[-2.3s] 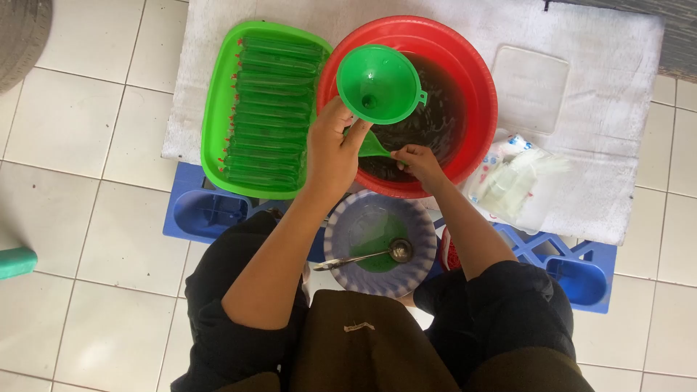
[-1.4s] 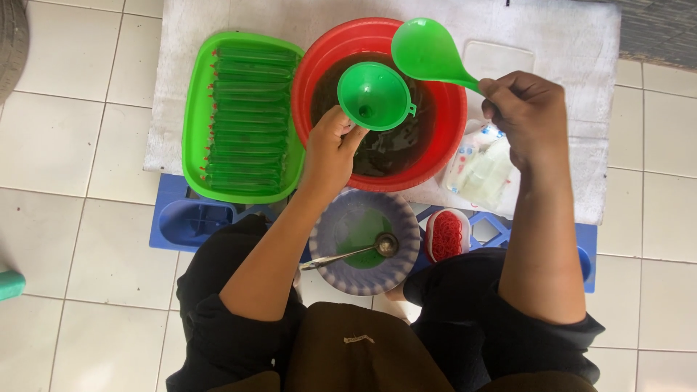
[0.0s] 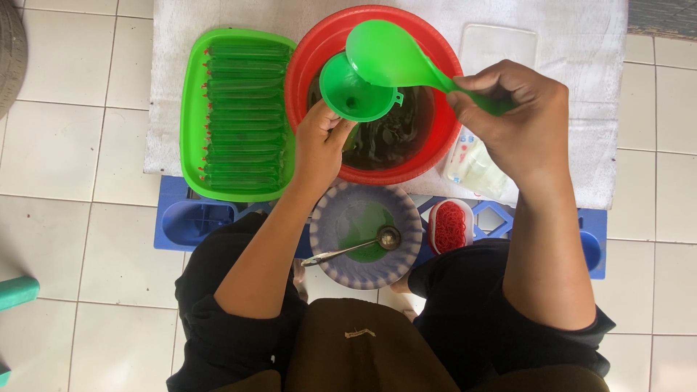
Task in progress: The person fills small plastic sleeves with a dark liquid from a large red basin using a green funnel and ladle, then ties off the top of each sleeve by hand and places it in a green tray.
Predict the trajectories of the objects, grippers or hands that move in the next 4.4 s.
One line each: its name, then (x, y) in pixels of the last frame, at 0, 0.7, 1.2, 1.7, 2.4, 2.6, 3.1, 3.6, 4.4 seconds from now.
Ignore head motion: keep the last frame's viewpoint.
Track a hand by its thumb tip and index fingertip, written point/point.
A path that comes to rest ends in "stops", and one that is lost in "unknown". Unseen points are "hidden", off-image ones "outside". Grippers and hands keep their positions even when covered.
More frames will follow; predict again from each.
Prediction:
green plastic funnel: (357, 89) (347, 107) (336, 113) (358, 113) (358, 113) (366, 116) (426, 110) (338, 225) (335, 236)
green plastic ladle: (401, 60) (382, 218) (374, 220) (361, 215) (349, 218) (356, 230) stops
plastic sleeve of green liquid: (351, 137) (340, 149) hidden hidden hidden hidden (363, 163) (353, 129) (366, 175)
left hand: (357, 112)/(362, 102) (348, 119)/(351, 114) (338, 124)/(343, 121) (354, 131)/(361, 130) (355, 133)/(361, 128) (358, 138)/(364, 132) (366, 147)/(377, 133) (342, 129)/(354, 118) (375, 154)/(370, 137)
right hand: (452, 92)/(458, 90) (441, 212)/(431, 216) (411, 237)/(412, 230) (398, 219)/(398, 217) (384, 226)/(388, 218) (418, 172)/(411, 152) (434, 134)/(439, 133) (348, 236)/(345, 240) (365, 161)/(365, 148)

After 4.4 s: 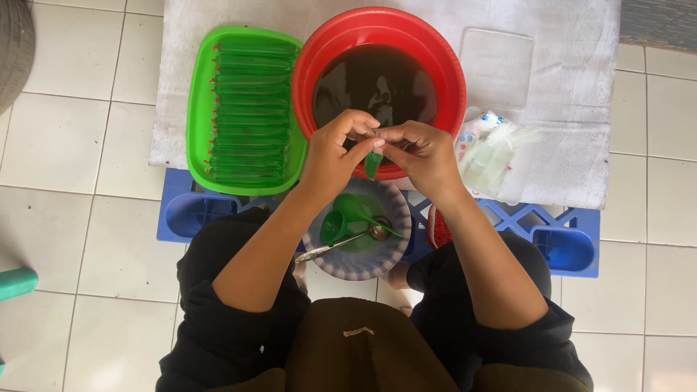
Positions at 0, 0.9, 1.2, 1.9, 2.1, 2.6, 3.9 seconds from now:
plastic sleeve of green liquid: (372, 160) (372, 161) (366, 176) (362, 174) (356, 177) (368, 203) (352, 173)
left hand: (382, 140)/(378, 123) (380, 117)/(388, 125) (366, 106)/(373, 120) (353, 100)/(362, 114) (350, 108)/(359, 119) (391, 137)/(394, 146) (343, 112)/(350, 121)
right hand: (372, 148)/(373, 134) (359, 161)/(380, 153) (354, 169)/(369, 158) (366, 158)/(353, 170) (388, 134)/(386, 130) (383, 130)/(387, 136) (436, 210)/(441, 219)

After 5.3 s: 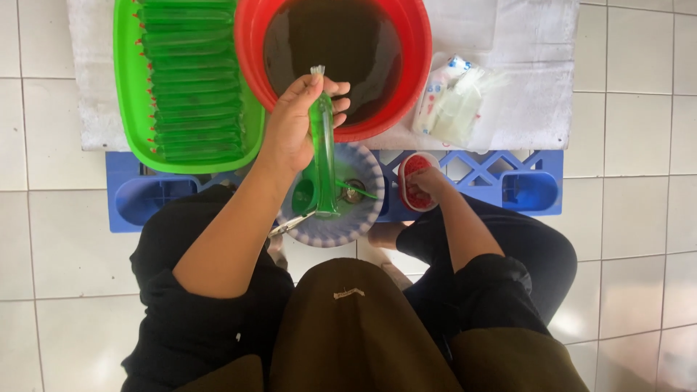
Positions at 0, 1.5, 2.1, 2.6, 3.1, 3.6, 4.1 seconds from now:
plastic sleeve of green liquid: (322, 147) (320, 174) (402, 69) (482, 150) (289, 50) (458, 228) outside
red rubber band: hidden (328, 103) (385, 95) (374, 95) (365, 96) (368, 93) (371, 91)
left hand: (318, 75)/(330, 89) (310, 104)/(318, 110) (400, 74)/(399, 91) (399, 114)/(393, 134) (372, 92)/(363, 117) (410, 127)/(401, 152) (392, 87)/(386, 116)
right hand: (411, 179)/(409, 178) (336, 107)/(332, 104) (393, 111)/(382, 132) (393, 91)/(392, 104) (395, 124)/(399, 139) (397, 101)/(388, 93) (402, 105)/(399, 122)

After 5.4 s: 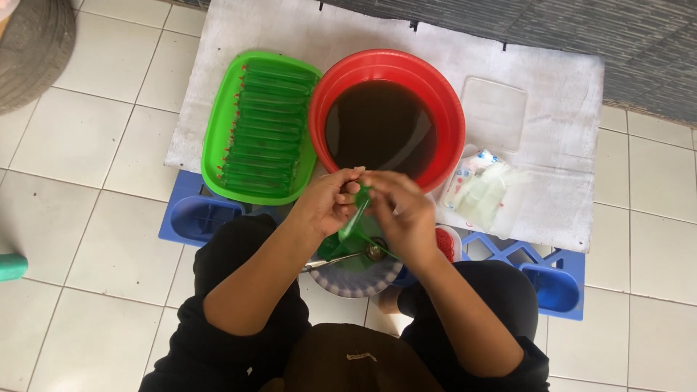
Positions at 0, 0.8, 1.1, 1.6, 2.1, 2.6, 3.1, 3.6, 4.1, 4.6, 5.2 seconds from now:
plastic sleeve of green liquid: (355, 212) (361, 214) (356, 205) (366, 187) (375, 185) (387, 161) (379, 189) (375, 206) (373, 208) (371, 210) (379, 187)
left hand: (361, 170)/(359, 176) (361, 173)/(365, 180) (361, 165)/(370, 179) (360, 159)/(370, 163) (374, 169)/(375, 172) (363, 156)/(376, 158) (394, 189)/(392, 151) (397, 193)/(392, 165) (398, 190)/(393, 165) (393, 185)/(388, 163) (393, 185)/(394, 170)
right hand: (366, 194)/(361, 184) (372, 197)/(373, 200) (368, 197)/(363, 197) (393, 166)/(382, 173) (378, 183)/(374, 175) (383, 175)/(382, 171) (391, 176)/(394, 169) (390, 174)/(397, 173) (391, 167)/(394, 168) (390, 169)/(392, 168) (397, 169)/(395, 168)

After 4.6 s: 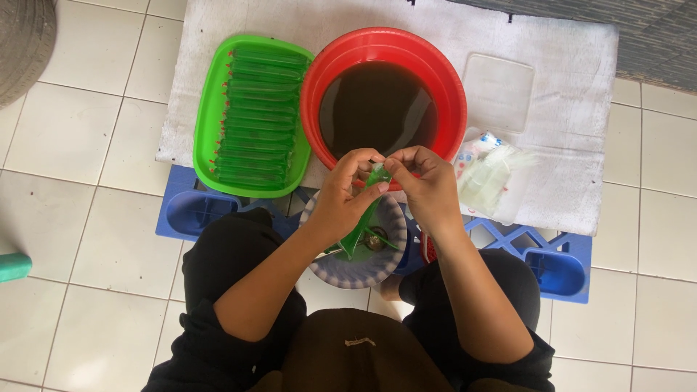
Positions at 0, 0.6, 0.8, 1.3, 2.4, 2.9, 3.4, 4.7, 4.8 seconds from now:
plastic sleeve of green liquid: (365, 207) (373, 182) (374, 178) (373, 176) (346, 184) (357, 168) (267, 131) (261, 112) (267, 101)
left hand: (386, 180)/(381, 156) (387, 180)/(388, 163) (385, 178)/(386, 160) (382, 176)/(384, 157) (337, 143)/(344, 123) (362, 164)/(362, 163) (259, 143)/(261, 122) (294, 108)/(258, 89) (300, 106)/(261, 86)
right hand: (383, 162)/(386, 161) (392, 161)/(390, 160) (390, 156)/(388, 155) (384, 156)/(383, 157) (347, 202)/(373, 171) (359, 195)/(377, 175) (405, 159)/(418, 150) (401, 168)/(408, 160) (401, 175)/(406, 168)

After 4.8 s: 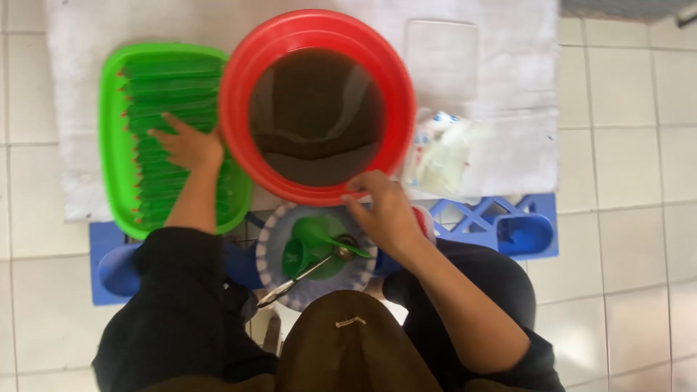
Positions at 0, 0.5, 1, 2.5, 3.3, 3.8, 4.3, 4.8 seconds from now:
green plastic funnel: (295, 257) (295, 257) (295, 257) hidden (299, 257) (328, 206) (349, 155) (335, 164)
plastic sleeve of green liquid: (174, 136) (174, 163) stops
empty clear plastic sleeve: hidden hidden hidden (356, 204) (270, 176) (276, 166) (311, 182) (312, 190)
left hand: (219, 128)/(164, 117) (248, 115)/(225, 98) (327, 210)/(316, 191) (353, 226)/(359, 215) (274, 190)/(259, 188) (275, 181)/(268, 179) (303, 193)/(297, 189) (326, 195)/(318, 180)
right hand: (346, 197)/(350, 187) (420, 171)/(417, 168) (443, 180)/(446, 182) (347, 180)/(346, 171) (308, 256)/(309, 260) (346, 208)/(344, 203) (376, 172)/(380, 168) (350, 193)/(349, 193)

